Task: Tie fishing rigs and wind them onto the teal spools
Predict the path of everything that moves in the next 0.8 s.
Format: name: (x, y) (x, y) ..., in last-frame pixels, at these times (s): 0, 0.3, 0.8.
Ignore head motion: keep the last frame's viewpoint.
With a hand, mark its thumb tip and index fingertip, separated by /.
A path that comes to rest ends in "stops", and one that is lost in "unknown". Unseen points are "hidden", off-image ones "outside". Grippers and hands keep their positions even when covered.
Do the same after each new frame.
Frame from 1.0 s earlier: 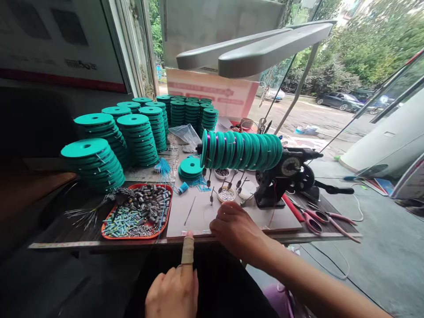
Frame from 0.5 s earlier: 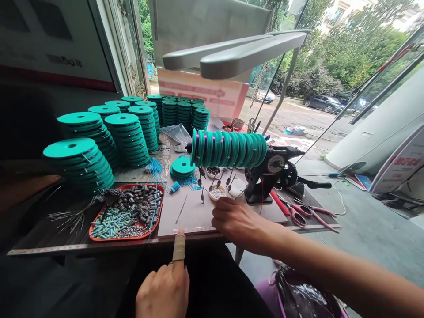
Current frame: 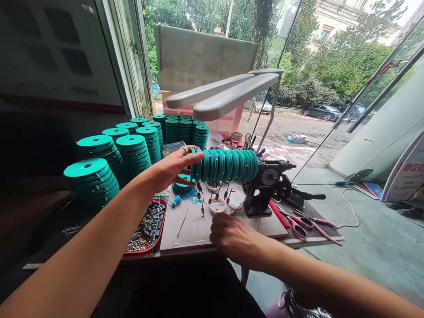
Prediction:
left hand: (203, 146)/(201, 149) (207, 171)/(201, 149) (181, 211)/(186, 198)

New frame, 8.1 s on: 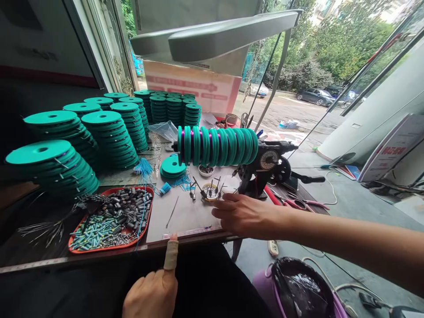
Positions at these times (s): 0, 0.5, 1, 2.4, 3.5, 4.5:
bunch of thin fishing lines: hidden (201, 239) (156, 306) (162, 291) (161, 287) (166, 290)
right hand: (224, 225)/(232, 227) (208, 246)/(213, 252) outside/(159, 314) (168, 297)/(177, 302) (165, 298)/(180, 293) (165, 302)/(166, 293)

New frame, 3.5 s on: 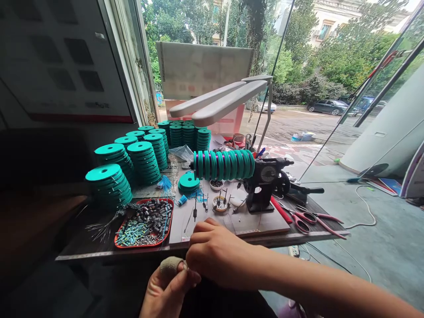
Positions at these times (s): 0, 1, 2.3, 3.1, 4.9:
bunch of thin fishing lines: (186, 265) (190, 269) (190, 270) (189, 281) (209, 274)
left hand: (193, 268)/(187, 273) (194, 276)/(179, 261) (196, 276)/(197, 268) (195, 285)/(194, 274) unknown
right hand: (189, 272)/(200, 272) (190, 272)/(189, 272) (191, 269)/(191, 274) (188, 281)/(191, 284) (248, 255)/(245, 263)

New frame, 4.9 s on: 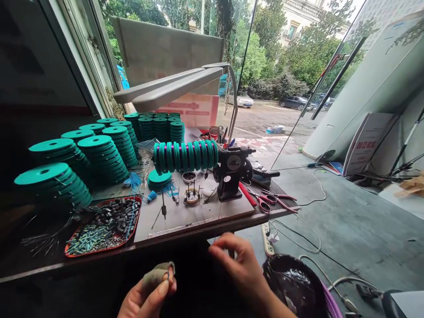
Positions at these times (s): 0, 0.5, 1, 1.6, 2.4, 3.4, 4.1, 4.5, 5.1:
bunch of thin fishing lines: (171, 272) (176, 270) (179, 268) (172, 262) (185, 259) (163, 237) (185, 260) (181, 262) (173, 251)
right hand: (210, 245)/(209, 253) (196, 283)/(200, 294) (218, 228)/(212, 234) (202, 269)/(196, 255) (194, 234)/(200, 246) (167, 236)/(169, 240) (176, 297)/(172, 277) (182, 280)/(186, 282) (173, 244)/(174, 249)

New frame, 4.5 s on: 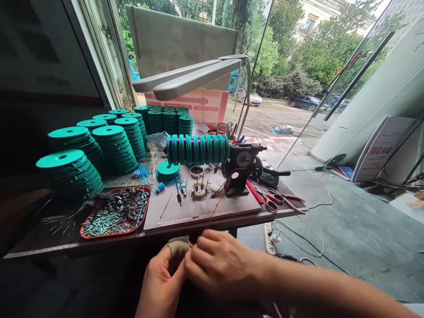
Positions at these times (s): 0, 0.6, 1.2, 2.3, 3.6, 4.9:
bunch of thin fishing lines: (189, 249) (181, 238) (176, 218) (202, 244) (177, 220) (194, 254)
left hand: (197, 254)/(196, 248) (182, 239)/(185, 230) (178, 236)/(183, 232) (200, 247)/(201, 237) (179, 237)/(185, 229) (197, 259)/(195, 255)
right hand: (190, 265)/(193, 267) (181, 232)/(182, 237) (178, 216)/(173, 222) (203, 248)/(206, 261) (177, 213)/(173, 219) (196, 292)/(201, 291)

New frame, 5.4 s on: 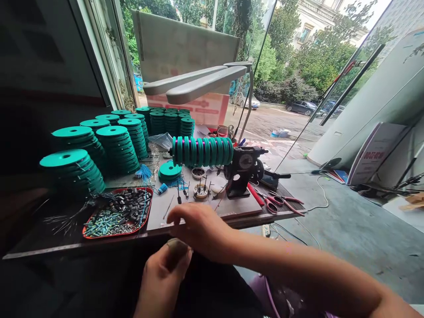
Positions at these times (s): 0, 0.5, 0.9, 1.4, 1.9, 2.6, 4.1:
bunch of thin fishing lines: (185, 242) (195, 252) (181, 249) (192, 247) (196, 254) (189, 247) (176, 236)
left hand: (194, 252)/(191, 254) (198, 254)/(193, 251) (185, 259)/(189, 251) (192, 250)/(187, 251) (198, 257)/(198, 253) (190, 247)/(184, 247) (186, 249)/(187, 257)
right hand: (173, 232)/(173, 233) (199, 266)/(197, 265) (180, 257)/(184, 263) (193, 248)/(191, 251) (198, 272)/(200, 280) (192, 254)/(191, 258) (171, 232)/(172, 235)

